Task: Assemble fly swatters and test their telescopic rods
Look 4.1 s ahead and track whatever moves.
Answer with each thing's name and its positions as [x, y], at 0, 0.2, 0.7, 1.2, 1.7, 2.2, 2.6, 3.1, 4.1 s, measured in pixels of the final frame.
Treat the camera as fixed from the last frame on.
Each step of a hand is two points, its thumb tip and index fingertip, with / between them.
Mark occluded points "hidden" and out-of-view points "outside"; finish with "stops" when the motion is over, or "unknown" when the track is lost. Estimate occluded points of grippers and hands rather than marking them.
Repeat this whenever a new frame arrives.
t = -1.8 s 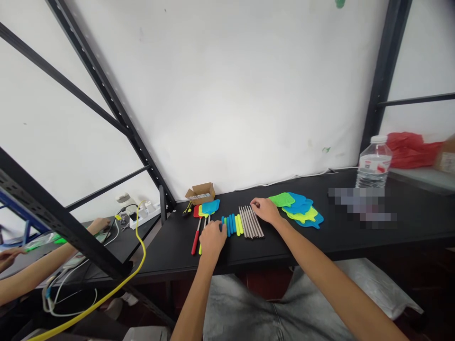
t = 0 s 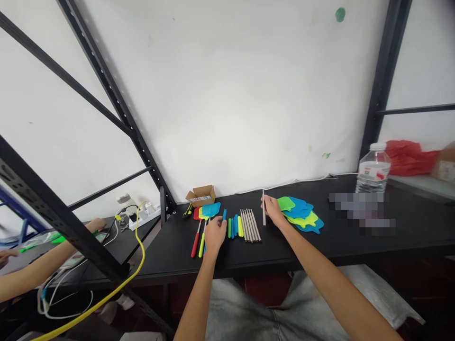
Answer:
blue plastic handle: [224, 217] [228, 211] [233, 214] stops
telescopic metal rod: [264, 208] [263, 205] [257, 203] [257, 203] [257, 202] [256, 202] [255, 203] stops
left hand: [225, 220]/[223, 218] [227, 215]/[227, 211] [230, 218]/[233, 213] stops

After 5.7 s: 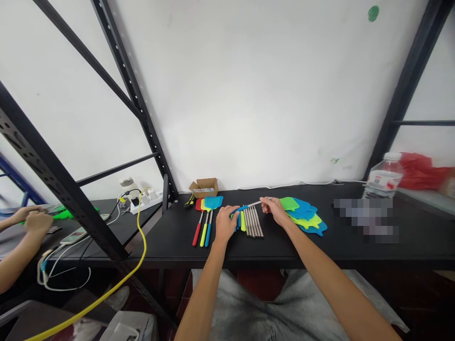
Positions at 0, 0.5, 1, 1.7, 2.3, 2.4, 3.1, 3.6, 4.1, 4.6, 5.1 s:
blue swatter head: [304, 207] [304, 207] [304, 207] [304, 207] [302, 203] [302, 202] [297, 177] [272, 190] [275, 190] stops
right hand: [261, 198]/[264, 207] [261, 198]/[264, 209] [261, 198]/[265, 210] [259, 198]/[258, 207] [299, 210]/[300, 195] [300, 209]/[302, 195] [292, 182]/[296, 182] [268, 192]/[268, 194] stops

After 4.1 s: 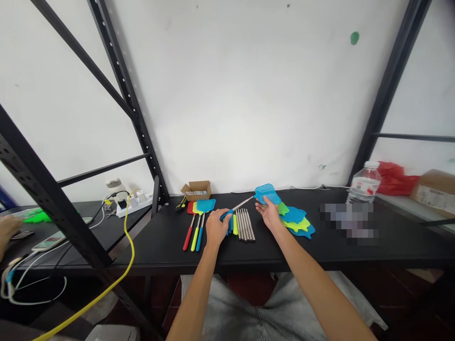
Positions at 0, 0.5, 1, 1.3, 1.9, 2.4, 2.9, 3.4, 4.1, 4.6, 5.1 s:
right hand: [263, 196]/[262, 198] [262, 196]/[262, 198] [263, 195]/[261, 198] [263, 195]/[261, 199] [262, 194]/[261, 200] [262, 194]/[264, 200] [262, 194]/[261, 200] [261, 195]/[258, 200] [259, 196]/[256, 202] [259, 197]/[256, 203] [258, 198]/[257, 205]

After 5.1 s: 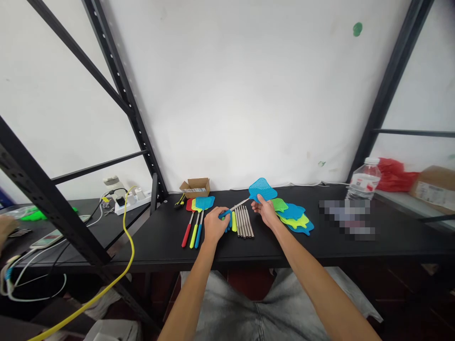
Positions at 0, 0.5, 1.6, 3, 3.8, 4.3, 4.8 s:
blue plastic handle: [225, 213] [226, 214] [225, 215] hidden hidden [205, 237] [205, 237]
telescopic metal rod: [240, 204] [240, 204] [238, 205] [209, 216] stops
blue swatter head: [262, 189] [261, 190] [260, 190] [212, 204] stops
left hand: [227, 215]/[229, 210] [228, 214]/[230, 210] [228, 215]/[230, 211] [207, 229]/[211, 224] [209, 225]/[209, 222] [230, 218]/[226, 216] [236, 222]/[230, 226]
right hand: [257, 195]/[256, 202] [256, 195]/[256, 204] [256, 197]/[255, 202] [253, 199]/[248, 203] [252, 200]/[248, 203] [249, 206]/[248, 209] [249, 212]/[251, 214]

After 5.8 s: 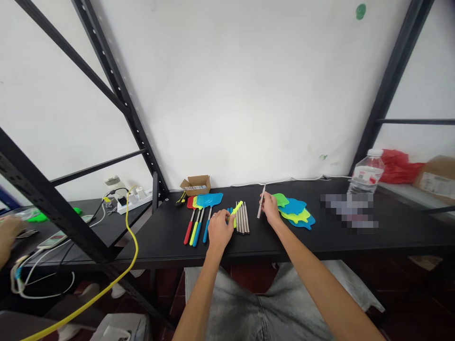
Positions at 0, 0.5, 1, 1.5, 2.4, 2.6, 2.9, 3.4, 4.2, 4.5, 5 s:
right hand: [264, 193]/[260, 197] [264, 193]/[264, 196] [264, 193]/[264, 196] [263, 194]/[263, 197] [259, 194]/[259, 198] [259, 194]/[258, 199] [257, 195]/[256, 200] [253, 197]/[253, 201] [251, 198]/[251, 202] [251, 198]/[250, 202] [250, 199]/[250, 206]

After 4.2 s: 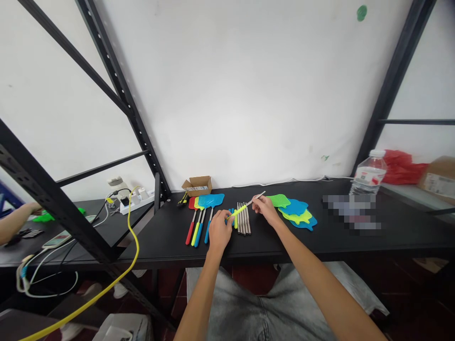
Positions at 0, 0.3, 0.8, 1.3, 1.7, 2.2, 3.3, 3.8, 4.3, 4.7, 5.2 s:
yellow plastic handle: [239, 211] [239, 211] [239, 211] [239, 211] [235, 215] [234, 214] [231, 215] [231, 214] [227, 211] stops
telescopic metal rod: [256, 199] [256, 199] [255, 199] [255, 199] [251, 202] [247, 202] [244, 203] [244, 203] [238, 199] stops
yellow swatter head: [300, 217] [300, 217] [300, 217] [300, 217] [300, 217] [300, 217] [298, 213] [300, 194] [254, 192] [261, 188] [263, 186]
left hand: [232, 217]/[232, 217] [231, 217]/[232, 217] [231, 217]/[233, 217] [232, 215]/[234, 213] [237, 216]/[236, 213] [233, 214]/[235, 214] [232, 215]/[234, 216] [230, 215]/[233, 215] [226, 213]/[229, 212] stops
right hand: [253, 198]/[253, 202] [252, 199]/[252, 202] [251, 200]/[252, 206] [250, 200]/[252, 208] [248, 203]/[249, 212] [250, 206]/[250, 213] [294, 215]/[309, 198] [309, 189]/[298, 198] [257, 191]/[258, 190] [263, 190]/[263, 189] [264, 189]/[264, 189]

